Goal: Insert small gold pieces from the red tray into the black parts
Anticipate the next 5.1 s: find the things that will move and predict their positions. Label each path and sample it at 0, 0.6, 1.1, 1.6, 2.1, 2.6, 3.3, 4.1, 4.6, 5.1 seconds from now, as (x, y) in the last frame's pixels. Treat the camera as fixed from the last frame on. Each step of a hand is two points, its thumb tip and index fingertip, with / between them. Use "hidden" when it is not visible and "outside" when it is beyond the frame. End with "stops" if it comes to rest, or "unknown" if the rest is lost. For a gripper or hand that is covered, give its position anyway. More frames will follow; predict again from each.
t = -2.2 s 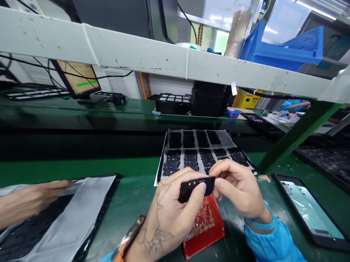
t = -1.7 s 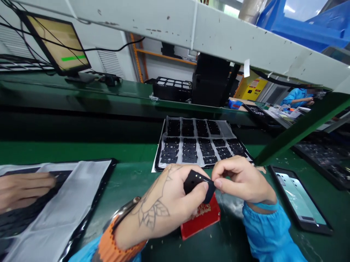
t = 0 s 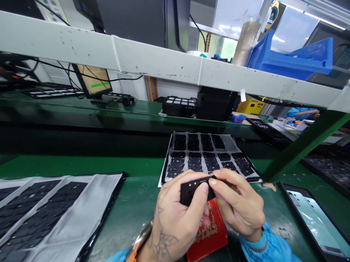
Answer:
black plastic plate with cutouts: (197, 190) (201, 189) (204, 189) (203, 189) (204, 190) (201, 187) (201, 186) (203, 189) (203, 191) (204, 194)
left hand: (203, 182)/(212, 178) (209, 183)/(214, 190) (211, 183)/(219, 185) (210, 182)/(216, 188) (211, 184)/(218, 190) (210, 181)/(211, 185) (209, 183)/(214, 188) (210, 182)/(213, 197) (208, 184)/(214, 191) (207, 188)/(212, 196)
right hand: (220, 187)/(209, 181) (221, 180)/(219, 176) (215, 178)/(216, 179) (216, 177)/(216, 180) (216, 179)/(220, 181) (215, 180)/(215, 179) (215, 178)/(214, 177) (215, 178)/(217, 181) (214, 181)/(217, 188) (216, 184)/(217, 194)

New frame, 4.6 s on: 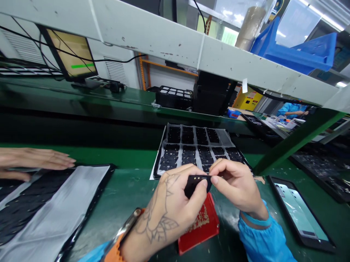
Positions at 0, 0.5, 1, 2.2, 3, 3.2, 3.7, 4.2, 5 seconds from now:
left hand: (203, 178)/(209, 185) (202, 182)/(207, 190) (201, 181)/(202, 193) (208, 175)/(206, 171) (207, 176)/(208, 175) (207, 177)/(208, 178) (211, 177)/(209, 181) (208, 178)/(211, 189) (209, 182)/(222, 184)
right hand: (210, 175)/(212, 182) (212, 178)/(212, 188) (209, 180)/(212, 186) (213, 174)/(208, 176) (214, 177)/(209, 181) (215, 181)/(206, 183) (218, 191)/(207, 188) (215, 175)/(217, 180) (216, 178)/(220, 182)

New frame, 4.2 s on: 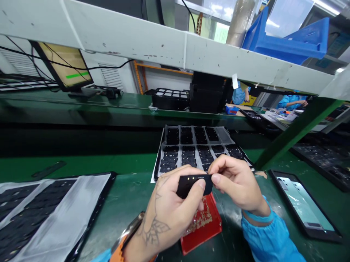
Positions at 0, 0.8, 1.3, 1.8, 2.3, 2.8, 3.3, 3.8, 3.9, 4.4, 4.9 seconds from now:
left hand: (203, 178)/(208, 189) (204, 182)/(217, 184) (202, 179)/(212, 175) (197, 178)/(206, 173) (204, 183)/(208, 182) (207, 180)/(208, 182) (210, 181)/(206, 186) (207, 176)/(207, 176) (204, 177)/(207, 180) (206, 183)/(210, 191) (207, 180)/(208, 189)
right hand: (209, 175)/(213, 179) (210, 178)/(216, 182) (213, 178)/(215, 178) (213, 179)/(212, 181) (214, 182)/(209, 191) (213, 184)/(206, 184) (212, 199)/(199, 195) (215, 188)/(208, 175) (215, 181)/(209, 177) (208, 181)/(215, 186) (210, 185)/(214, 185)

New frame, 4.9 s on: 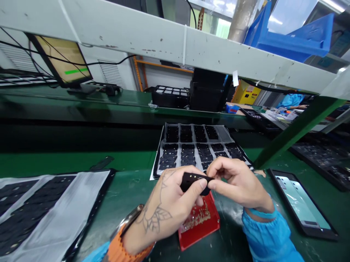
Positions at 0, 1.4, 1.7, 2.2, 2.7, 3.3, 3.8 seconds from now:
black plastic plate with cutouts: (196, 183) (194, 189) (194, 197) (193, 193) (192, 170) (193, 171) (204, 158)
left hand: (206, 178)/(207, 186) (205, 188)/(202, 201) (202, 197)/(202, 207) (201, 193)/(202, 201) (201, 172)/(197, 175) (198, 168)/(195, 185) (183, 151)/(189, 160)
right hand: (209, 183)/(212, 182) (209, 189)/(212, 195) (207, 199)/(211, 206) (203, 196)/(209, 198) (202, 177)/(207, 183) (196, 191)/(207, 190) (204, 169)/(214, 173)

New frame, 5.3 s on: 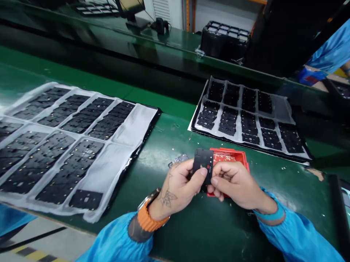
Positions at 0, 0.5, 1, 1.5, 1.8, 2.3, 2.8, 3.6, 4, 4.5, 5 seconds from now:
left hand: (205, 168)/(203, 180) (206, 172)/(205, 185) (205, 171)/(206, 183) (205, 172)/(203, 184) (205, 172)/(202, 186) (200, 172)/(198, 187) (203, 173)/(201, 188) (201, 174)/(201, 187) (200, 174)/(201, 185) (201, 175)/(206, 180) (201, 175)/(207, 176)

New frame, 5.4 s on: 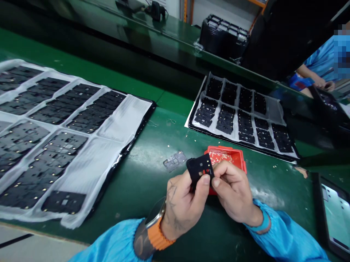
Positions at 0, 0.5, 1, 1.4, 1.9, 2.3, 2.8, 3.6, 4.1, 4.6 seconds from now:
black plastic plate with cutouts: (200, 171) (196, 165) (200, 168) (202, 170) (201, 171) (201, 168) (203, 171) (202, 170) (203, 173) (194, 157)
left hand: (203, 175)/(207, 182) (200, 169)/(202, 182) (204, 171)/(203, 188) (205, 172)/(208, 181) (204, 173)/(203, 187) (205, 172)/(205, 185) (206, 173)/(208, 184) (205, 173)/(203, 189) (205, 176)/(204, 190) (198, 155)/(199, 169)
right hand: (212, 176)/(216, 186) (209, 175)/(209, 181) (209, 175)/(215, 183) (210, 179)/(218, 183) (209, 178)/(219, 187) (211, 177)/(218, 186) (211, 181)/(220, 187) (212, 178)/(218, 189) (208, 183)/(221, 189) (214, 181)/(205, 167)

